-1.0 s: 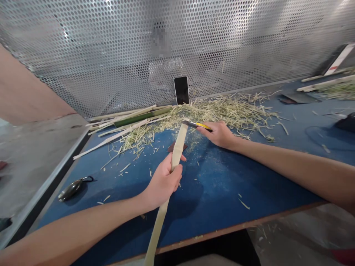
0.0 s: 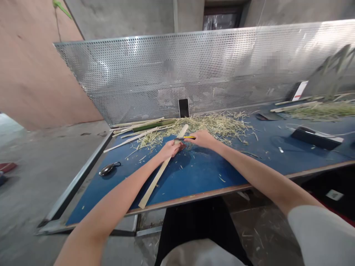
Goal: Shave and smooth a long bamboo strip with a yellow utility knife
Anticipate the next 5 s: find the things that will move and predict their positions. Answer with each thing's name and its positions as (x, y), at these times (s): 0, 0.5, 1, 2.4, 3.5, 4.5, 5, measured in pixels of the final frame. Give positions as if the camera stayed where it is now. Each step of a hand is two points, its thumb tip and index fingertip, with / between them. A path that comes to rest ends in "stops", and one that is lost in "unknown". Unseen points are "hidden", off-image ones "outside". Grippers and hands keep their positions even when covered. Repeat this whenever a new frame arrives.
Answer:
yellow utility knife: (190, 137) (193, 137) (193, 135) (198, 127) (204, 140) stops
small dark brown sandpaper piece: (183, 147) (183, 147) (183, 147) (183, 147) (177, 148) (179, 134) (182, 133)
left hand: (182, 145)/(182, 146) (181, 144)/(183, 146) (181, 143)/(183, 147) (180, 144)/(182, 146) (168, 139)/(169, 140) (184, 144)/(179, 144) (184, 147)/(180, 145)
right hand: (184, 139)/(192, 143) (188, 137)/(197, 141) (188, 134)/(199, 140) (195, 127)/(202, 135) (175, 145)/(180, 142) (180, 135)/(172, 133) (182, 133)/(176, 129)

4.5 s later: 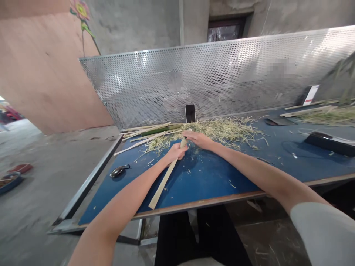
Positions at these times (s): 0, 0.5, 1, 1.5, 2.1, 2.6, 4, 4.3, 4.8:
right hand: (187, 139)/(180, 136) (190, 137)/(183, 133) (189, 137)/(183, 134) (190, 138)/(184, 135) (188, 144)/(181, 142) (186, 145)/(180, 144) (185, 146)/(178, 143) (187, 140)/(181, 136) (185, 143)/(178, 140)

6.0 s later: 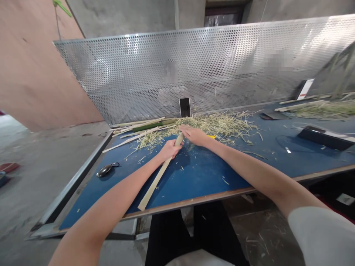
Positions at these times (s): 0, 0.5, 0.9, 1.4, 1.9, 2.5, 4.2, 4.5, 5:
right hand: (181, 135)/(175, 131) (180, 138)/(173, 134) (181, 137)/(174, 135) (182, 135)/(175, 132) (183, 136)/(175, 133) (182, 134)/(175, 129) (184, 140)/(175, 136) (185, 139)/(176, 134) (183, 143)/(176, 139)

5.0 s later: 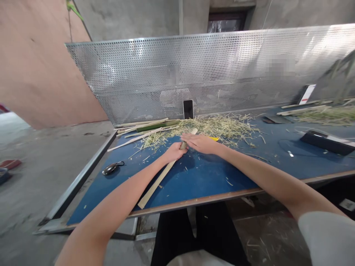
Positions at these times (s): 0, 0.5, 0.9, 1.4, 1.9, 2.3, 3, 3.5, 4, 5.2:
right hand: (187, 144)/(179, 139) (193, 134)/(185, 131) (194, 133)/(187, 130) (187, 142)/(180, 138) (191, 136)/(185, 131) (188, 141)/(180, 137) (191, 136)/(184, 133) (188, 140)/(180, 136) (185, 144)/(176, 140) (187, 141)/(179, 139)

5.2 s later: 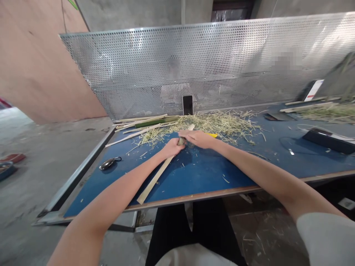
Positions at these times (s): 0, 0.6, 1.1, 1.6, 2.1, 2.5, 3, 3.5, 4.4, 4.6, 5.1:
right hand: (185, 138)/(177, 135) (188, 135)/(180, 132) (189, 134)/(181, 131) (188, 135)/(180, 131) (185, 138)/(177, 135) (186, 137)/(178, 134) (188, 134)/(180, 132) (190, 130)/(183, 128) (187, 134)/(180, 132) (188, 133)/(182, 131) (186, 136)/(182, 136)

